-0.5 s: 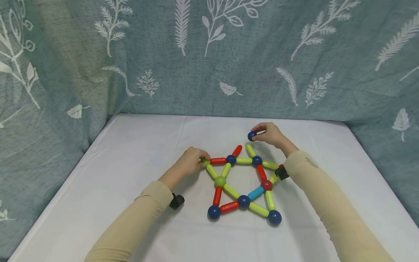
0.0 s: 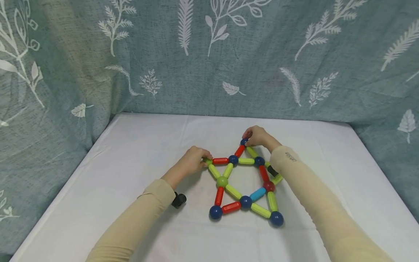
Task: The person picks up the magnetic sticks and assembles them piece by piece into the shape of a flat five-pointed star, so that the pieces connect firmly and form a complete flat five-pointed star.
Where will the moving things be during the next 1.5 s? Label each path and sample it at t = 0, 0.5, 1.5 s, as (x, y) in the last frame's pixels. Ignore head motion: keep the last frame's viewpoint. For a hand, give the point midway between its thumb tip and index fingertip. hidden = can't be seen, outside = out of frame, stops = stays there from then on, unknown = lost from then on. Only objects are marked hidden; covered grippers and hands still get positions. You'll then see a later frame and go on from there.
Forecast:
right hand: (236, 142) (237, 144) (268, 165)

